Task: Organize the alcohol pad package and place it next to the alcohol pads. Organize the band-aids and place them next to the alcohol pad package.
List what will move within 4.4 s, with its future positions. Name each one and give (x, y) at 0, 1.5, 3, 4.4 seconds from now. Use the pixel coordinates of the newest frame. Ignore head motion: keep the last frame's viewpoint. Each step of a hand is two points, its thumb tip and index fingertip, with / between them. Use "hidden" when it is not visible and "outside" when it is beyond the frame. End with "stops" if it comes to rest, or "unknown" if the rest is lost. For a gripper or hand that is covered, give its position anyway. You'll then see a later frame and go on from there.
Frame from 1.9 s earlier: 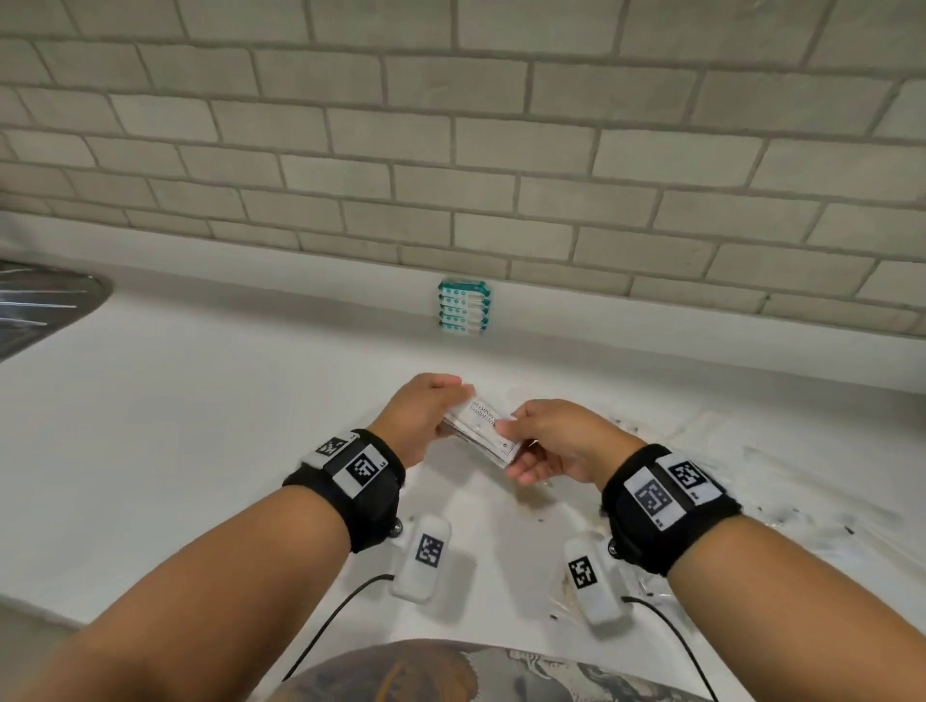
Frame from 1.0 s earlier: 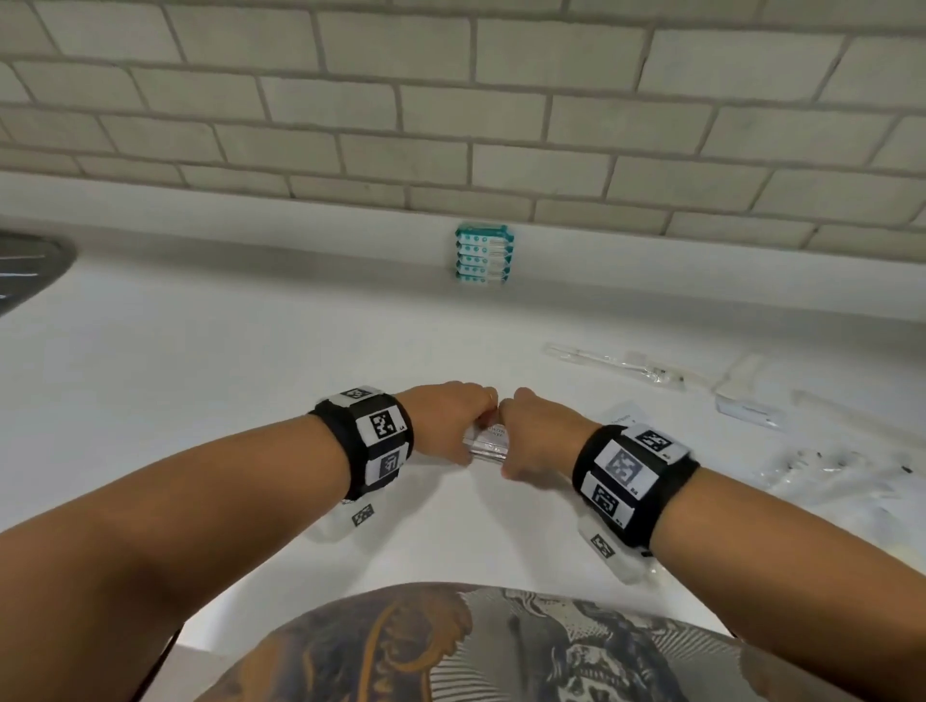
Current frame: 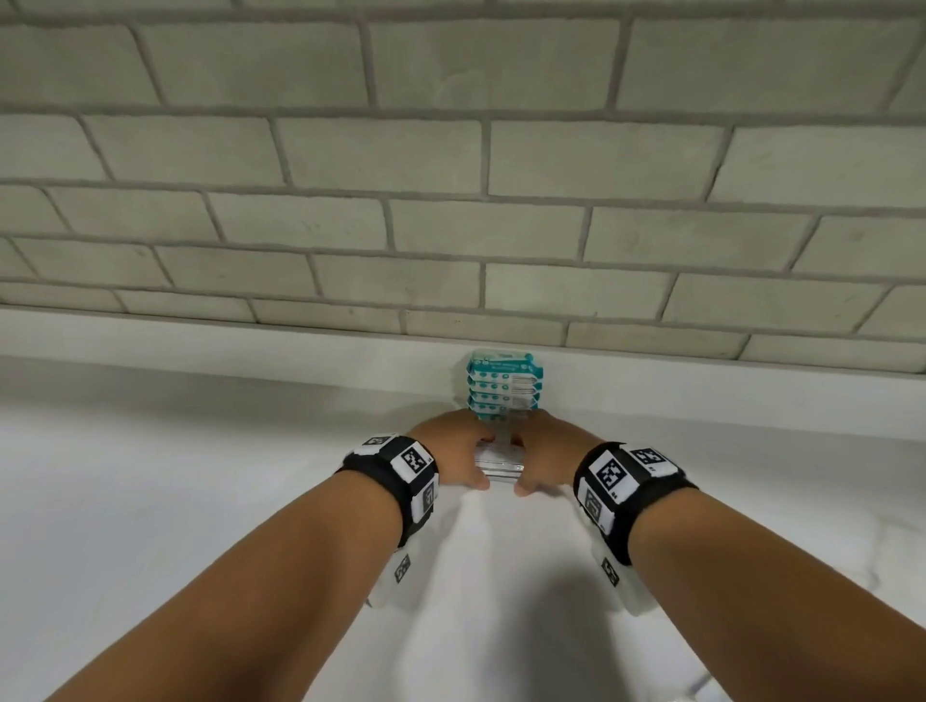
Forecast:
left hand: (490, 483)/(493, 449) outside outside outside/(916, 648)
right hand: (517, 498)/(497, 449) outside outside outside

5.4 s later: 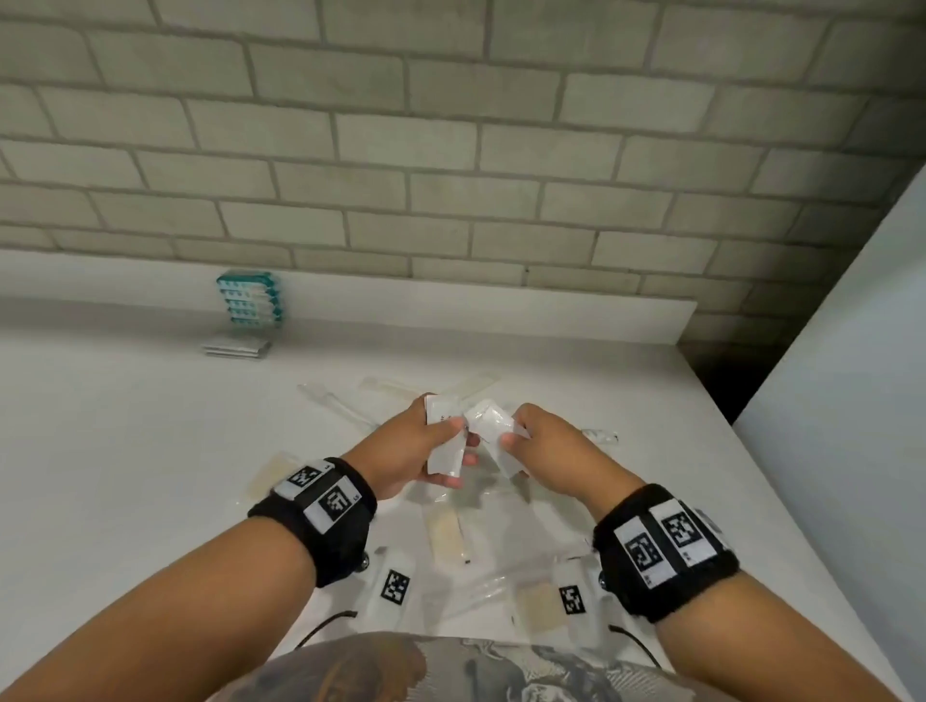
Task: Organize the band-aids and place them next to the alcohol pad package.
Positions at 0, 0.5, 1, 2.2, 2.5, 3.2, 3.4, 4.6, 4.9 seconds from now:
bunch of small white sachets: (470, 434) (412, 413) (364, 415) (385, 387) (382, 396) (358, 387) (370, 396) (386, 405) (366, 413)
left hand: (465, 415)/(467, 407) (403, 408)/(413, 388) (370, 395)/(395, 401) (394, 406)/(400, 385) (384, 421)/(397, 392) (361, 374)/(366, 353) (371, 381)/(370, 364) (362, 361)/(374, 390) (385, 367)/(410, 378)
right hand: (507, 433)/(508, 433) (491, 397)/(479, 406) (418, 408)/(398, 408) (402, 396)/(408, 400) (401, 435)/(399, 425) (420, 416)/(389, 416) (411, 379)/(399, 377) (375, 401)/(366, 381) (352, 402)/(357, 359)

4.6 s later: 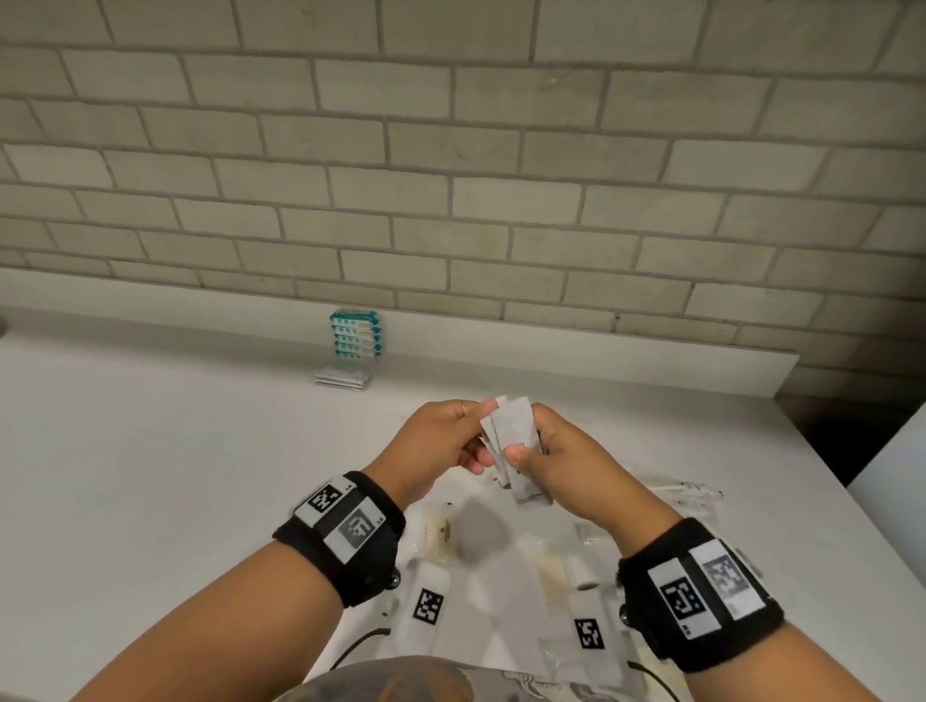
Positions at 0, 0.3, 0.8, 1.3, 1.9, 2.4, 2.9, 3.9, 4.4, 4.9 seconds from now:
bunch of small white sachets: (515, 446) (497, 452) (472, 464) (435, 426) (391, 376) (424, 381) (424, 382) (427, 356) stops
left hand: (493, 403)/(502, 430) (519, 410)/(534, 421) (504, 425)/(519, 425) (462, 428)/(472, 423) (420, 365)/(427, 367) (413, 389)/(426, 361) (416, 391)/(422, 369) (413, 350)/(406, 348) unknown
right hand: (507, 441)/(497, 422) (487, 441)/(489, 401) (454, 513)/(451, 369) (417, 486)/(418, 356) (404, 392)/(398, 384) (429, 383)/(435, 390) (432, 398)/(440, 366) (448, 355)/(450, 359) (448, 357)/(450, 364) (465, 375)/(462, 375)

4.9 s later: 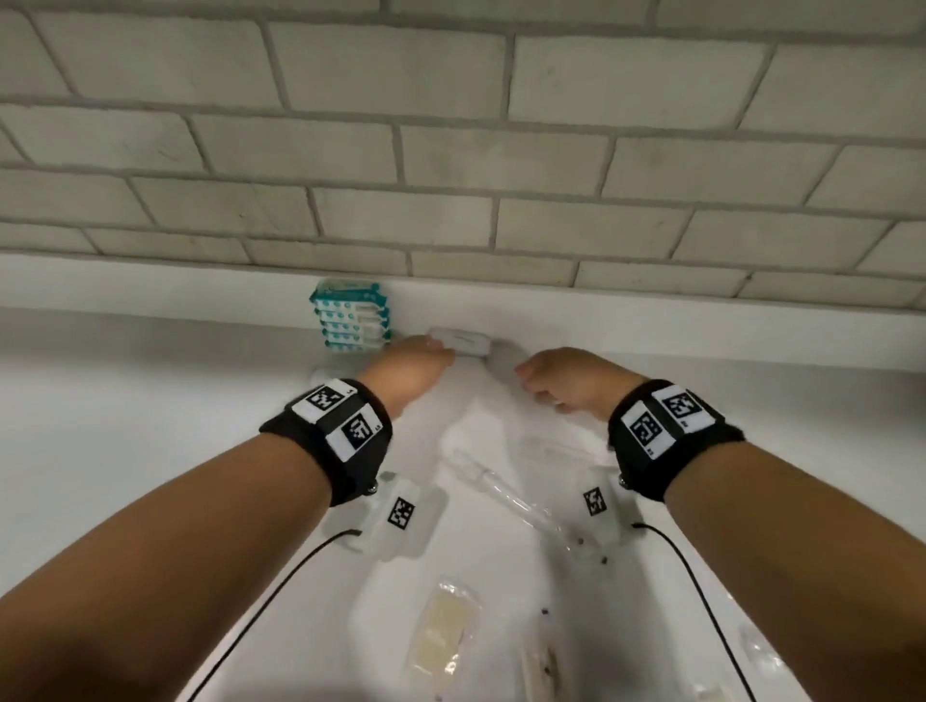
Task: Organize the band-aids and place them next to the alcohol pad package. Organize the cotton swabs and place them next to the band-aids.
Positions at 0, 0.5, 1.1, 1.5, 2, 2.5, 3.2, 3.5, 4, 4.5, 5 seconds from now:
bunch of beige packets in clear wrap: hidden hidden outside outside (595, 649) (682, 597) outside outside (489, 666) (368, 615) (293, 604)
long clear-wrapped straw: hidden (901, 621) (901, 621) (901, 621) (713, 624) (723, 651) hidden hidden hidden hidden hidden
left hand: (452, 351)/(454, 365) (475, 668)/(443, 583) outside outside (619, 696)/(570, 611) (751, 654)/(669, 582) outside/(808, 677) outside/(706, 644) (531, 665)/(565, 626) (443, 639)/(436, 597) (334, 589)/(350, 565)
right hand: (529, 380)/(518, 373) outside/(564, 653) outside/(729, 700) outside/(743, 683) (847, 701)/(813, 606) outside outside/(817, 677) outside (553, 660)/(593, 610) (494, 629)/(511, 666) (499, 609)/(495, 625)

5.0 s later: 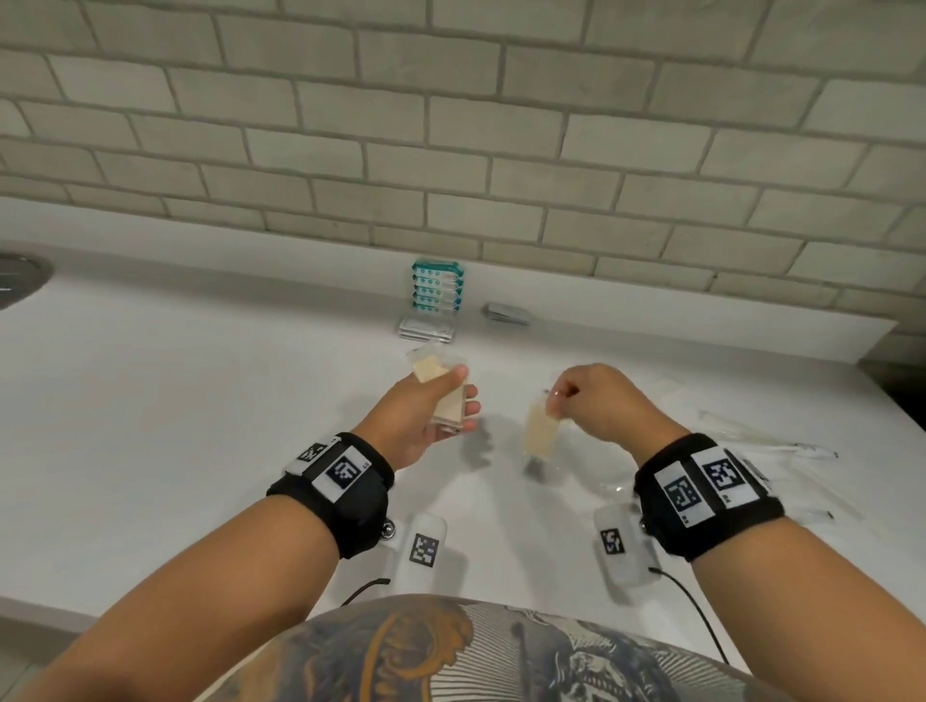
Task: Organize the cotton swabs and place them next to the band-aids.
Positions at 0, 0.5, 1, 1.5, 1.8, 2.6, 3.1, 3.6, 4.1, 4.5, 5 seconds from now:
bunch of beige packets in clear wrap: (440, 385) (417, 383) (430, 375) (441, 392) (425, 402) (427, 392) (423, 404) (433, 403) (440, 401) (419, 409) (456, 413)
beige packet in clear wrap: (540, 428) (506, 523) (506, 523) (506, 523) (506, 523) hidden hidden hidden hidden hidden hidden
beige packet in clear wrap: hidden (456, 391) (476, 388) (502, 421) (509, 501) (506, 525) (506, 525) hidden hidden hidden hidden
beige packet in clear wrap: hidden hidden hidden hidden hidden (465, 407) (510, 485) (506, 514) (506, 514) hidden hidden
beige packet in clear wrap: hidden hidden hidden hidden hidden hidden hidden (457, 402) (474, 428) (511, 507) (511, 511)
left hand: (467, 373)/(470, 372) (453, 390)/(458, 380) (464, 383)/(464, 372) (476, 409)/(477, 397) (437, 401)/(446, 385) (460, 400)/(463, 389) (431, 407)/(451, 389) (463, 410)/(469, 394) (466, 409)/(466, 400) (406, 360)/(442, 388) (455, 408)/(459, 389)
right hand: (553, 403)/(551, 408) (489, 389)/(486, 396) (496, 411)/(497, 408) (517, 387)/(515, 398) (507, 459)/(507, 467) (476, 400)/(486, 400) (502, 443)/(506, 445) (469, 403)/(481, 411) (489, 390)/(486, 398) (501, 462)/(502, 469) (471, 389)/(477, 399)

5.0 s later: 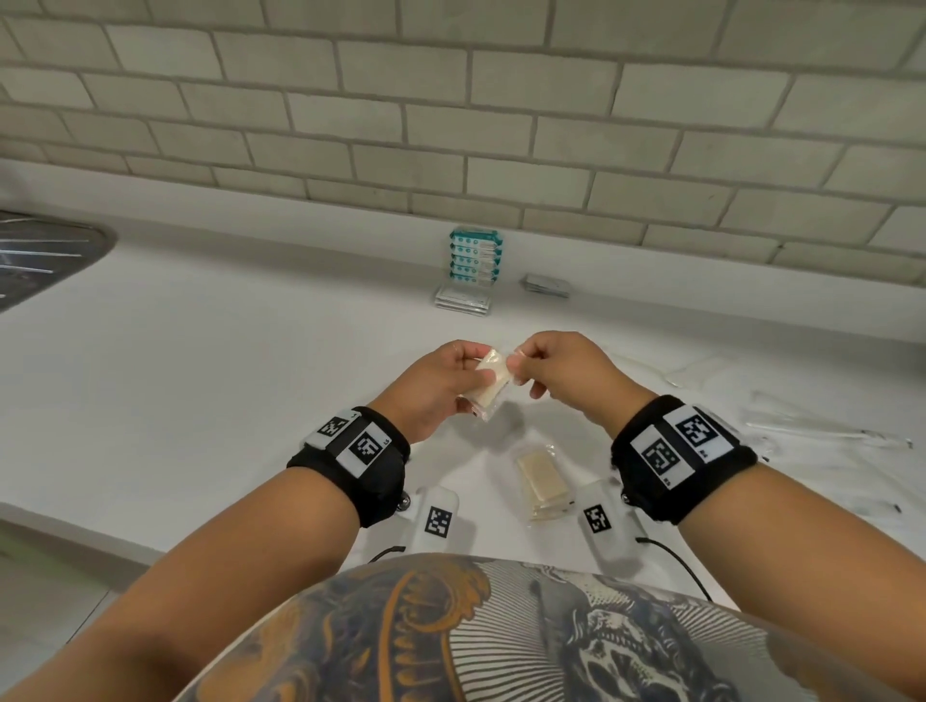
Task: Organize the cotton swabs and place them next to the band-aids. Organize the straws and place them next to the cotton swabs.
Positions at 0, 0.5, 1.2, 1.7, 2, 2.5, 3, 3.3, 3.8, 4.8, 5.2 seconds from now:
bunch of beige packets in clear wrap: (491, 381) (541, 414) (547, 476) (532, 439) (540, 441) (550, 434) (554, 305) (544, 299) (545, 307) (548, 314) (548, 314)
long clear-wrapped straw: (647, 400) (647, 400) (647, 400) (647, 400) (647, 400) (647, 400) hidden hidden hidden (669, 440) (723, 451)
long clear-wrapped straw: hidden hidden (727, 452) (727, 452) (727, 452) (727, 452) hidden hidden hidden (714, 460) (754, 465)
left hand: (490, 376)/(495, 357) (488, 398)/(493, 400) (537, 464)/(529, 469) (544, 464)/(522, 398) (533, 458)/(533, 392) (525, 440)/(544, 397) (553, 324)/(555, 320) (540, 313)/(532, 311) (530, 301)/(524, 301) (600, 451)/(582, 430) (621, 462)/(609, 459)
right hand: (506, 357)/(512, 368) (544, 379)/(554, 391) (544, 482)/(552, 482) (542, 459)/(542, 436) (553, 460)/(552, 440) (553, 448)/(555, 437) (559, 313)/(563, 324) (548, 310)/(551, 315) (563, 299)/(569, 306) (746, 516)/(728, 478) (779, 515)/(764, 501)

